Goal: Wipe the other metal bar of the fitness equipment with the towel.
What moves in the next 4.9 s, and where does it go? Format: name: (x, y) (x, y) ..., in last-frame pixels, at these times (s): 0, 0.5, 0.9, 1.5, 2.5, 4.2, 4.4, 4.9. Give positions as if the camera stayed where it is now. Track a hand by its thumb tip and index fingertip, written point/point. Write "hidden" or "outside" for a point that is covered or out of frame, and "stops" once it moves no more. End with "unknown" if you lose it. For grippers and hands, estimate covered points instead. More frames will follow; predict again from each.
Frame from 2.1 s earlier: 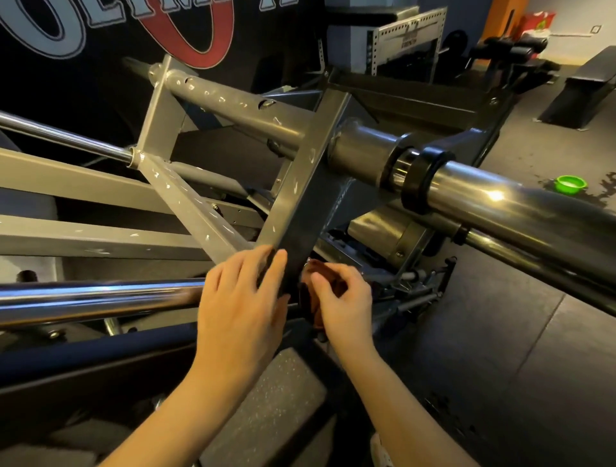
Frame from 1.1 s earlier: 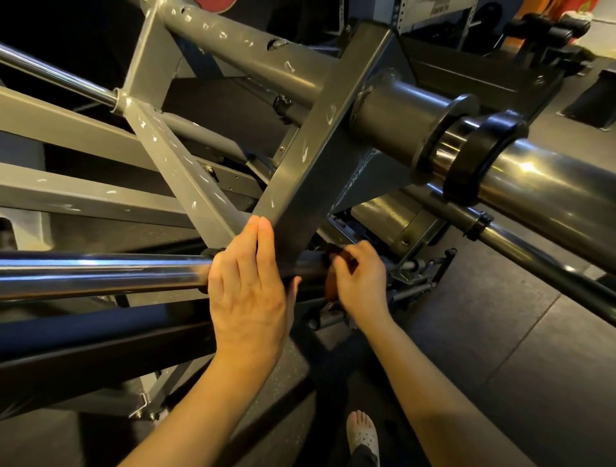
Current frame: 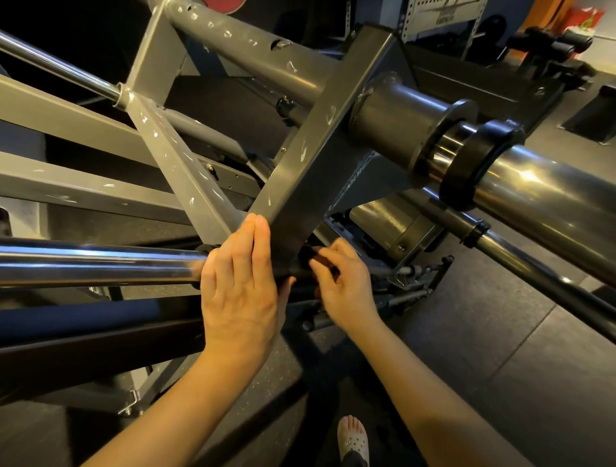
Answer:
small reddish-brown towel: (318, 258) (387, 246) (307, 262) (359, 271) (387, 258) (389, 272) (395, 279) (404, 305)
left hand: (282, 276)/(244, 218) (282, 275)/(244, 217) (282, 274)/(245, 218) (284, 274)/(245, 216) (336, 301)/(333, 261) (332, 275)/(322, 252) (334, 279)/(324, 256) (341, 310)/(337, 273)
right hand: (316, 263)/(310, 260) (387, 247)/(393, 236) (320, 272)/(315, 255) (366, 270)/(362, 259) (389, 252)/(387, 248) (386, 264)/(380, 259) (393, 269)/(389, 270) (413, 292)/(410, 285)

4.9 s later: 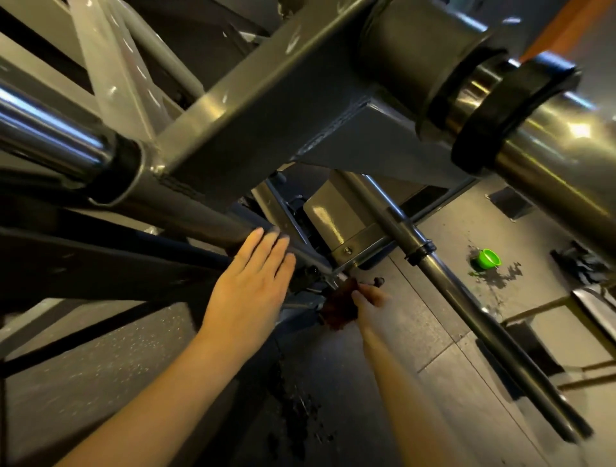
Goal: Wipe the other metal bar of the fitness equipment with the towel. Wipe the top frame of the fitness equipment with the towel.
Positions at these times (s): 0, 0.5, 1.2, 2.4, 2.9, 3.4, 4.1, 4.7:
small reddish-brown towel: (341, 305) (305, 303) (243, 8) (257, 48) (223, 82) (240, 82) (301, 11) outside
left hand: (274, 292)/(280, 249) (232, 298)/(238, 263) (256, 46)/outside (242, 68)/(285, 27) (202, 116)/(239, 62) (215, 127)/(247, 76) (299, 10)/outside outside
right hand: (353, 294)/(353, 285) (337, 282)/(328, 273) (291, 4)/outside outside outside outside outside outside

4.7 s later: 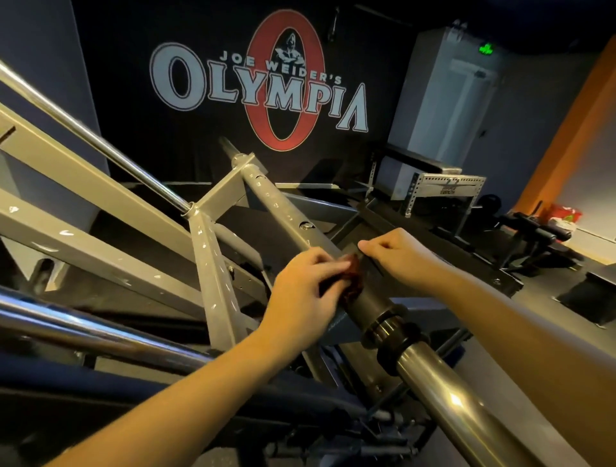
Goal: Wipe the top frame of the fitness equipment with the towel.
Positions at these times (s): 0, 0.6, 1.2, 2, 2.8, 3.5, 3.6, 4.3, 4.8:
small reddish-brown towel: (350, 277) (318, 244) (300, 228) (313, 249) (304, 213) (303, 207) (295, 198) (267, 190) (284, 193)
left hand: (344, 278)/(351, 260) (318, 236)/(320, 225) (298, 225)/(300, 215) (307, 245)/(310, 233) (302, 203)/(308, 201) (303, 198)/(305, 200) (295, 189)/(296, 192) (274, 190)/(272, 188) (286, 192)/(290, 186)
right hand: (358, 242)/(366, 267) (345, 221)/(345, 242) (339, 217)/(330, 234) (335, 240)/(327, 246) (314, 241)/(322, 242) (314, 230)/(321, 240) (314, 229)/(321, 238) (297, 218)/(303, 224) (297, 218)/(307, 228)

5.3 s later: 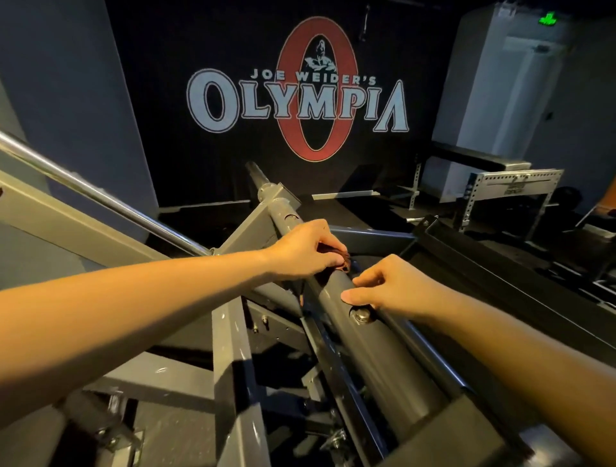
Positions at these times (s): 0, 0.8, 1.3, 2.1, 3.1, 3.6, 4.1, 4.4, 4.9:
small reddish-brown towel: (340, 261) (297, 242) (294, 239) (275, 209) (301, 209) (305, 217) (323, 248) (337, 282) (287, 334)
left hand: (343, 258)/(348, 256) (303, 240)/(301, 232) (293, 228)/(297, 222) (277, 203)/(275, 200) (300, 201)/(305, 199) (301, 213)/(312, 215) (331, 250)/(337, 234) (336, 286)/(353, 268) (274, 332)/(288, 323)
right hand: (340, 293)/(352, 304) (328, 254)/(327, 258) (315, 246)/(317, 250) (314, 240)/(315, 230) (312, 240)/(314, 230) (310, 242)/(325, 224) (358, 260)/(350, 250) (361, 273)/(349, 278) (303, 276)/(300, 262)

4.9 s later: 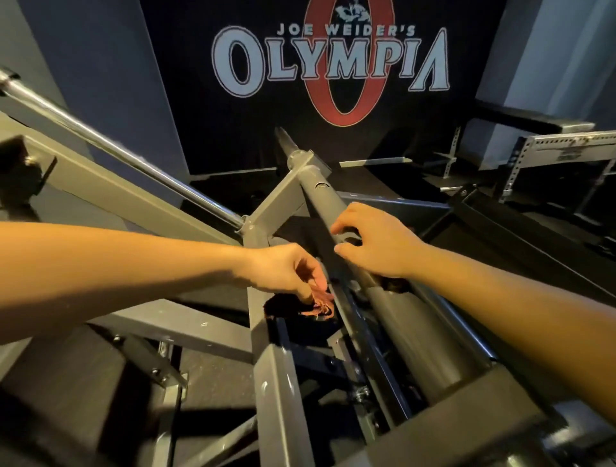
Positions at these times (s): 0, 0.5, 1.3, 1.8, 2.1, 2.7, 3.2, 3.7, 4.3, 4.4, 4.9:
small reddish-brown towel: (319, 300) (296, 369) (285, 345) (303, 383) (281, 304) (274, 277) (272, 267) (272, 264) (270, 254) (268, 242) (270, 256)
left hand: (306, 298)/(319, 291) (292, 367)/(295, 361) (287, 351)/(280, 345) (300, 386)/(303, 383) (281, 313)/(279, 308) (274, 283)/(272, 280) (274, 272)/(272, 265) (271, 270)/(271, 260) (271, 256)/(270, 248) (268, 244)/(267, 235) (269, 258)/(267, 249)
right hand: (334, 246)/(331, 233) (326, 259)/(319, 241) (325, 255)/(323, 244) (323, 255)/(321, 238) (324, 239)/(322, 215) (324, 237)/(320, 211) (322, 235)/(320, 212) (302, 225)/(309, 192) (308, 217)/(316, 190) stops

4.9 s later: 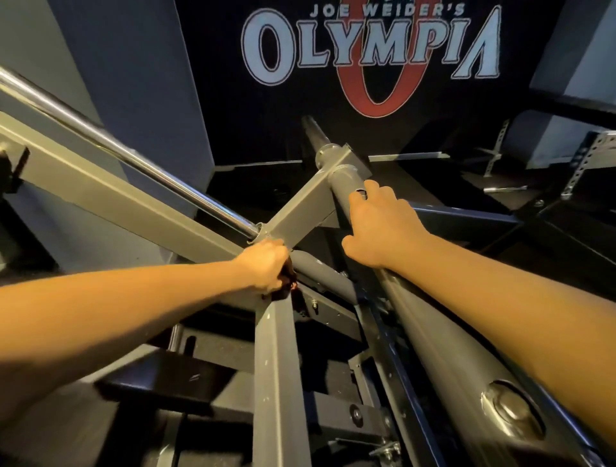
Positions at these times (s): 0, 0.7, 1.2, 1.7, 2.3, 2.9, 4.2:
small reddish-brown towel: (288, 278) (284, 315) (264, 270) (257, 313) (270, 303) (266, 278) (272, 313)
left hand: (286, 281)/(285, 268) (279, 314)/(283, 312) (276, 249)/(260, 253) (260, 317)/(257, 309) (269, 305)/(269, 303) (267, 286)/(263, 278) (270, 319)/(264, 312)

